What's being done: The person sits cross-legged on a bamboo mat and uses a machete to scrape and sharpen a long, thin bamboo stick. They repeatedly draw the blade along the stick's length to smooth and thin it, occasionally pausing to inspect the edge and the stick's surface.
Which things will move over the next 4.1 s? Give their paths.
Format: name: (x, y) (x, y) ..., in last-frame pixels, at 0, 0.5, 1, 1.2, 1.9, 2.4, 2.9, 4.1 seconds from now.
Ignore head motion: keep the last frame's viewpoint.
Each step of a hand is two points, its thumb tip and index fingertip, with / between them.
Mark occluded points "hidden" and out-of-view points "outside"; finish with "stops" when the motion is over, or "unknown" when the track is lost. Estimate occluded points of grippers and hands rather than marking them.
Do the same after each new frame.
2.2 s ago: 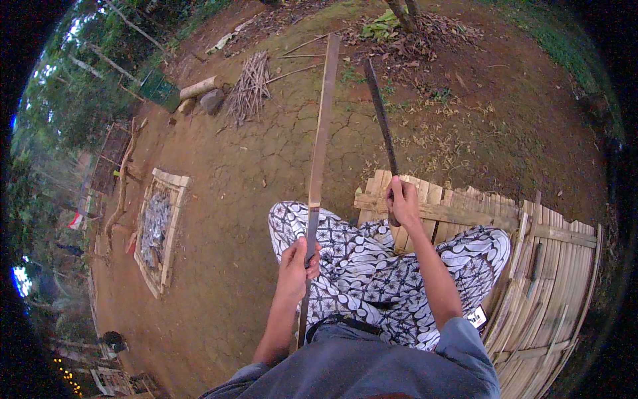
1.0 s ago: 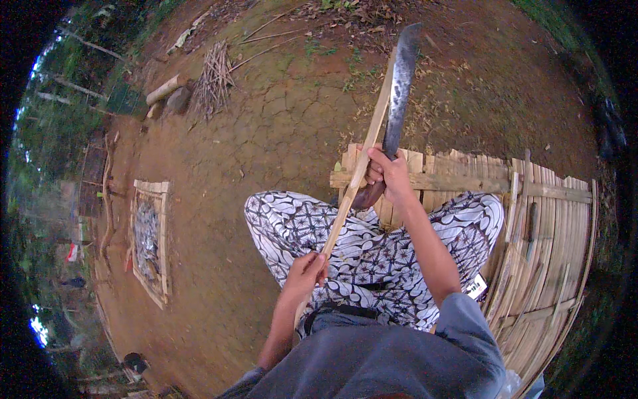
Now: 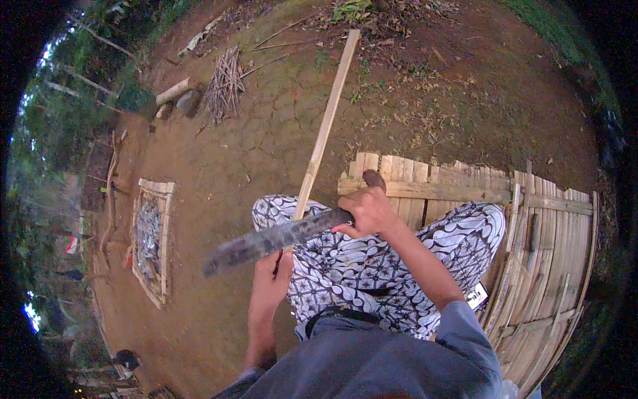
long thin bamboo stick: (304, 198) (301, 219) (284, 214) (289, 192) (312, 226) (312, 218) (304, 219) (301, 228)
machete with wooden handle: (297, 231) (322, 181) (321, 189) (290, 215) (354, 149) (345, 145) (341, 147) (374, 112)
left hand: (290, 256)/(287, 269) (290, 262)/(288, 273) (279, 254)/(280, 268) (283, 248)/(287, 264) (300, 274)/(302, 289) (300, 265)/(303, 285) (291, 280)/(293, 294) (272, 291)/(270, 306)
right hand: (340, 211)/(352, 199) (351, 187)/(362, 183) (346, 208)/(357, 193) (333, 230)/(345, 212) (356, 179)/(364, 183) (353, 182)/(362, 186) (358, 184)/(366, 188) (379, 155)/(387, 160)

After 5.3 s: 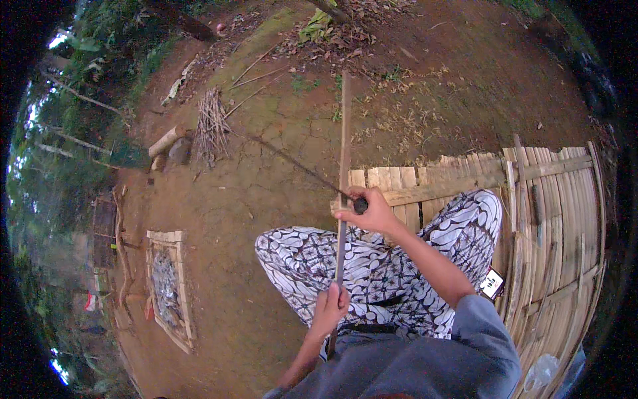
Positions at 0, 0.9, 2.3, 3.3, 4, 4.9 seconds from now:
long thin bamboo stick: (341, 244) (308, 233) (306, 249) (307, 234) (313, 226) (318, 230)
machete with wooden handle: (304, 170) (298, 256) (314, 209) (296, 260) (289, 241) (294, 249)
left hand: (331, 282)/(339, 303) (301, 262)/(309, 276) (298, 272)/(313, 290) (305, 261)/(303, 260) (307, 262)/(308, 273) (308, 274)/(310, 282)
right hand: (337, 215)/(348, 202) (335, 244)/(346, 222) (337, 219)/(353, 205) (335, 250)/(348, 229) (333, 245)/(343, 229) (339, 233)/(348, 217)

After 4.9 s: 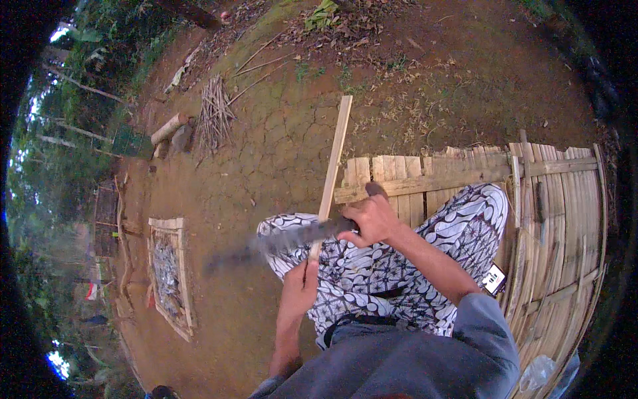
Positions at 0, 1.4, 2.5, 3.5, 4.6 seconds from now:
long thin bamboo stick: (323, 217) (310, 251) (302, 244) (127, 218) (316, 209)
machete with wooden handle: (297, 236) (331, 144) (401, 100) (384, 114) (445, 130)
left hand: (311, 262)/(313, 271) (312, 275)/(315, 281) (303, 264)/(310, 277) (129, 214)/(145, 198) (186, 268)/(197, 259)
right hand: (344, 221)/(354, 206) (354, 190)/(367, 180) (402, 143)/(401, 164) (386, 152)/(387, 173) (430, 131)/(430, 141)

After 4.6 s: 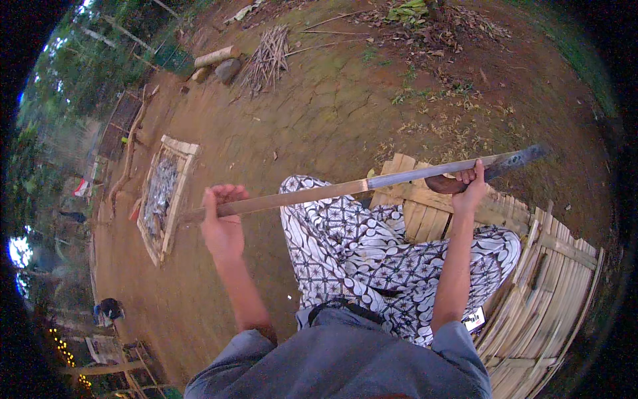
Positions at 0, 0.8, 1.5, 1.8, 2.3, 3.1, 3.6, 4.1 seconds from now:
long thin bamboo stick: (364, 185) (363, 217) (343, 197) (330, 182) (341, 195) (349, 184) (351, 191) (346, 189)
machete with wooden handle: (493, 167) (486, 172) (319, 215) (321, 192) (314, 228) (320, 193) (317, 222) (336, 204)
left hand: (204, 193)/(219, 189) (306, 240)/(294, 243) (335, 220)/(334, 223) (316, 224)/(314, 236) (326, 227)/(320, 239) (332, 228)/(327, 241) (334, 232)/(328, 244) (319, 244)/(314, 257)
right hand: (481, 161)/(477, 170) (474, 162)/(471, 170) (357, 227)/(371, 215) (361, 220)/(370, 212) (355, 229)/(365, 218) (366, 218)/(376, 204) (372, 212)/(382, 204) (371, 219)/(385, 203)

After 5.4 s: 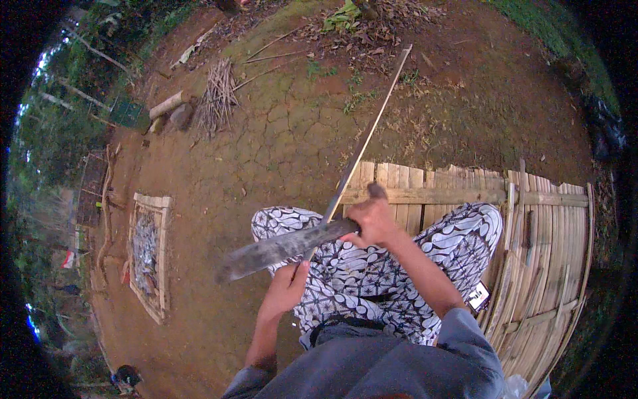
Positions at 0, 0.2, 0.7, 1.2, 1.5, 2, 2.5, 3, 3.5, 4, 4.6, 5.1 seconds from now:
long thin bamboo stick: (330, 211) (323, 225) (300, 217) (316, 231) (301, 225) (305, 230) (298, 223) (337, 245) (322, 248) (317, 229) (342, 253) (335, 260)
machete with wooden handle: (302, 240) (362, 131) (335, 154) (346, 182) (353, 174) (370, 153) (313, 200) (316, 228) (315, 231) (316, 249) (367, 217) (387, 199)
left hand: (301, 262)/(300, 279) (302, 276)/(299, 292) (287, 269)/(291, 287) (300, 279)/(300, 296) (295, 271)/(293, 288) (294, 279)/(294, 294) (300, 250)/(297, 263) (337, 268)/(332, 280) (325, 269)/(322, 281) (318, 260)/(318, 266) (336, 282)/(334, 292) (327, 287)/(329, 302)
right hand: (347, 228)/(359, 209) (377, 176)/(387, 183) (363, 195)/(372, 194) (358, 205)/(369, 204) (359, 197)/(367, 196) (368, 185)/(376, 184) (350, 226)/(356, 211) (346, 236)/(355, 224) (348, 235)/(353, 221) (351, 250)/(363, 236) (390, 225)/(406, 215) (392, 227)/(407, 219)

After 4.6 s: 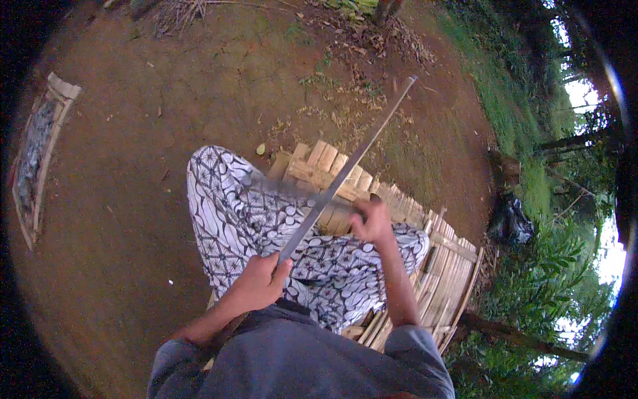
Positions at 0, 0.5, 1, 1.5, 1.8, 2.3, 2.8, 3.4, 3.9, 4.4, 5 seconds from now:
long thin bamboo stick: (301, 232) (284, 237) (269, 229) (279, 225) (274, 226) (280, 212) (270, 206) (290, 220) (289, 238) (231, 125) (226, 132)
machete with wooden handle: (319, 199) (340, 189) (335, 170) (323, 175) (314, 186) (317, 171) (339, 149) (304, 173) (384, 131) (357, 162) (376, 133)
left hand: (291, 263)/(280, 272) (272, 265)/(268, 282) (259, 261)/(253, 280) (268, 264)/(262, 277) (258, 266)/(251, 281) (257, 263)/(248, 281) (248, 263)/(241, 281) (258, 281)/(252, 293) (243, 309)/(240, 321) (237, 150)/(235, 171) (220, 98)/(246, 122)
right hand: (346, 217)/(356, 211) (341, 218)/(351, 214) (352, 208)/(358, 210) (336, 207)/(347, 206) (334, 210)/(344, 207) (330, 207)/(342, 207) (346, 183)/(353, 185) (331, 199)/(337, 192) (391, 163)/(389, 172) (360, 176)/(358, 183) (372, 171)/(361, 180)

